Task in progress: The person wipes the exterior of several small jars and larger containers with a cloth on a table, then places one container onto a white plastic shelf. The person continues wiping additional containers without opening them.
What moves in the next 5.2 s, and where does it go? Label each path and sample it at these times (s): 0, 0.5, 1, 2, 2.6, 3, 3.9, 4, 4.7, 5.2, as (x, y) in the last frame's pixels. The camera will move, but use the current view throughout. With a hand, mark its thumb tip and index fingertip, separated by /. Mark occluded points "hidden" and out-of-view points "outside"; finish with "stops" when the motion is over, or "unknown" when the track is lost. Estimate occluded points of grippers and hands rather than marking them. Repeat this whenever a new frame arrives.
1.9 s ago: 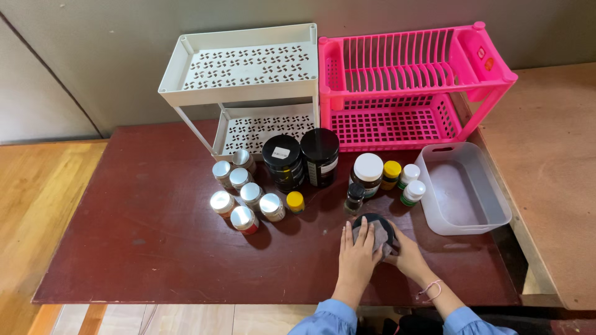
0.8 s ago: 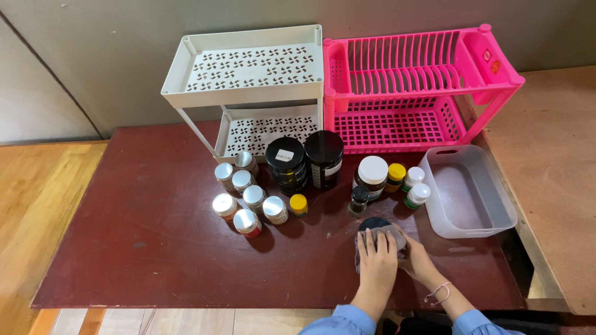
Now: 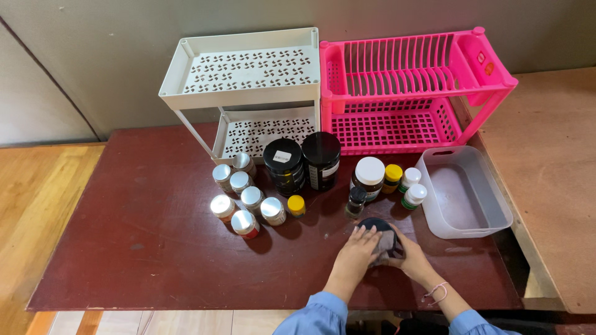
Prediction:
blue jar with black lid: (378, 238) (376, 236) (380, 238) (382, 241) (378, 240) (382, 240) (379, 239) (380, 239) (381, 236) (384, 250)
grey cloth: (382, 244) (387, 248) (370, 216) (375, 218) (368, 238) (392, 231) (380, 230) (380, 226) (383, 241) (379, 222)
left hand: (376, 255)/(379, 232) (387, 262)/(383, 241) (374, 225)/(360, 212) (385, 219)/(369, 216) (375, 245)/(357, 232) (399, 237)/(389, 218) (390, 227)/(371, 212) (390, 224)/(372, 210) (389, 245)/(379, 225) (363, 208)/(377, 206)
right hand: (382, 262)/(389, 225) (390, 258)/(389, 223) (378, 262)/(391, 221) (379, 264)/(389, 222) (383, 261)/(388, 227) (385, 263)/(389, 238) (390, 258)/(397, 228) (392, 255)/(394, 239) (383, 258)/(385, 219) (397, 228)/(391, 205)

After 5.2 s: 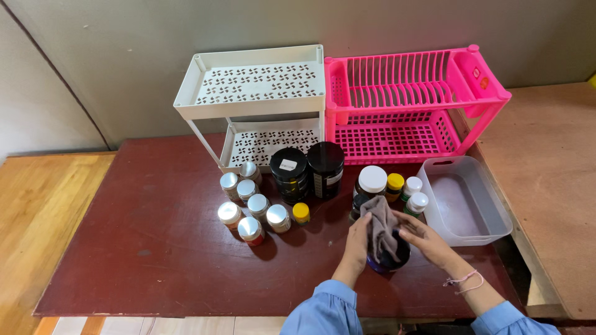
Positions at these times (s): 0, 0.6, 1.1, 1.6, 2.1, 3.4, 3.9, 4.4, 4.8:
grey cloth: (382, 228) (402, 238) (394, 239) (390, 240) (388, 240) (382, 247) (377, 254) (376, 248) (379, 237)
left hand: (366, 214)/(379, 212) (390, 244)/(387, 226) (384, 243)/(375, 232) (373, 240)/(370, 235) (378, 245)/(370, 235) (398, 268)/(371, 231) (382, 254)/(375, 227) (386, 268)/(378, 224) (387, 269)/(376, 226)
right hand: (399, 233)/(393, 211) (409, 231)/(411, 214) (398, 242)/(407, 224) (396, 244)/(398, 236) (389, 236)/(404, 209) (389, 263)/(376, 242) (386, 271)/(374, 248) (382, 260)/(371, 238) (379, 253)/(374, 230)

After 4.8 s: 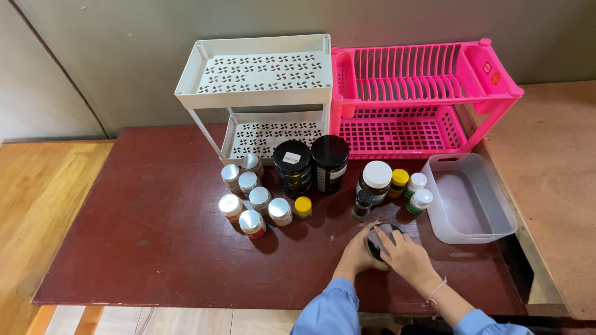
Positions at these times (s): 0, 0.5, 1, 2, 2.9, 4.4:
grey cloth: (383, 235) (388, 234) (392, 236) (391, 229) (385, 249) (386, 242)
right hand: (382, 251)/(378, 228) (389, 247)/(387, 226) (390, 248)/(392, 227) (393, 241)/(388, 220) (383, 264)/(380, 239) (388, 253)/(382, 233)

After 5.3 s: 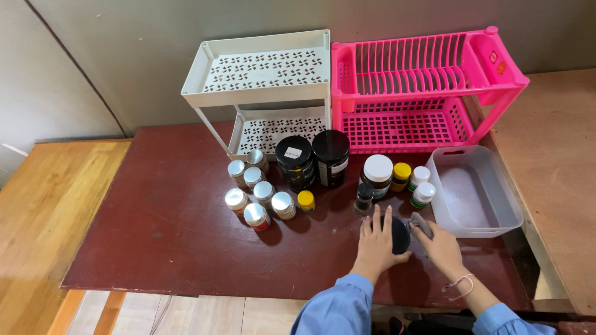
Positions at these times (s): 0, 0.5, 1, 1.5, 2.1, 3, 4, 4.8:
blue jar with black lid: (392, 236) (379, 238) (384, 244) (388, 236) (391, 250) (393, 244) (396, 235) (392, 235)
grey cloth: (420, 226) (415, 224) (393, 236) (390, 247) (398, 223) (406, 222) (405, 222) (394, 228)
left hand: (408, 256)/(388, 207) (389, 242)/(373, 217) (382, 234)/(372, 219) (383, 224)/(377, 213) (388, 252)/(382, 222) (393, 236)/(385, 212) (406, 259)/(384, 212) (405, 253)/(389, 214)
right hand: (414, 228)/(421, 231) (408, 226)/(412, 224) (394, 248)/(393, 224) (398, 254)/(389, 238) (394, 227)/(403, 220) (405, 229)/(411, 220) (408, 228)/(411, 214) (394, 239)/(397, 223)

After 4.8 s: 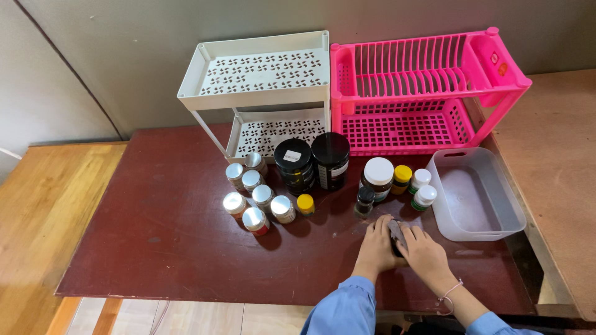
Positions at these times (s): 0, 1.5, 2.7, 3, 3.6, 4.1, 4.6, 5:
grey cloth: (399, 233) (389, 238) (394, 223) (392, 240) (391, 242) (397, 239) (410, 230) (400, 236)
left hand: (409, 258)/(393, 218) (401, 261)/(381, 219) (406, 262)/(380, 220) (406, 259)/(384, 219) (397, 239)/(383, 219) (403, 256)/(384, 218) (408, 262)/(386, 220) (405, 261)/(382, 220)
right hand: (398, 243)/(402, 227) (395, 251)/(391, 231) (405, 231)/(397, 216) (400, 250)/(393, 234) (396, 255)/(392, 237) (403, 250)/(401, 229) (419, 238)/(415, 220) (406, 248)/(400, 228)

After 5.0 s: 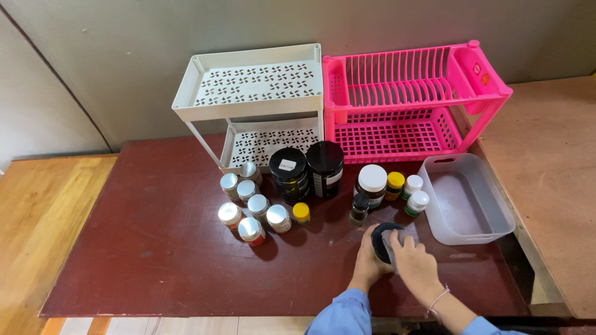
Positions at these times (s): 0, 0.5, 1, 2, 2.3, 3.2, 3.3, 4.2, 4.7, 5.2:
grey cloth: (397, 241) (415, 230) (387, 234) (388, 239) (395, 237) (394, 231) (394, 236) (403, 229) (402, 226) (391, 230)
right hand: (403, 252)/(396, 233) (418, 241)/(423, 226) (394, 243)/(392, 223) (393, 252)/(386, 230) (397, 248)/(394, 228) (397, 244)/(394, 224) (395, 249)/(393, 228) (409, 242)/(407, 220) (407, 242)/(404, 219) (401, 242)/(391, 221)

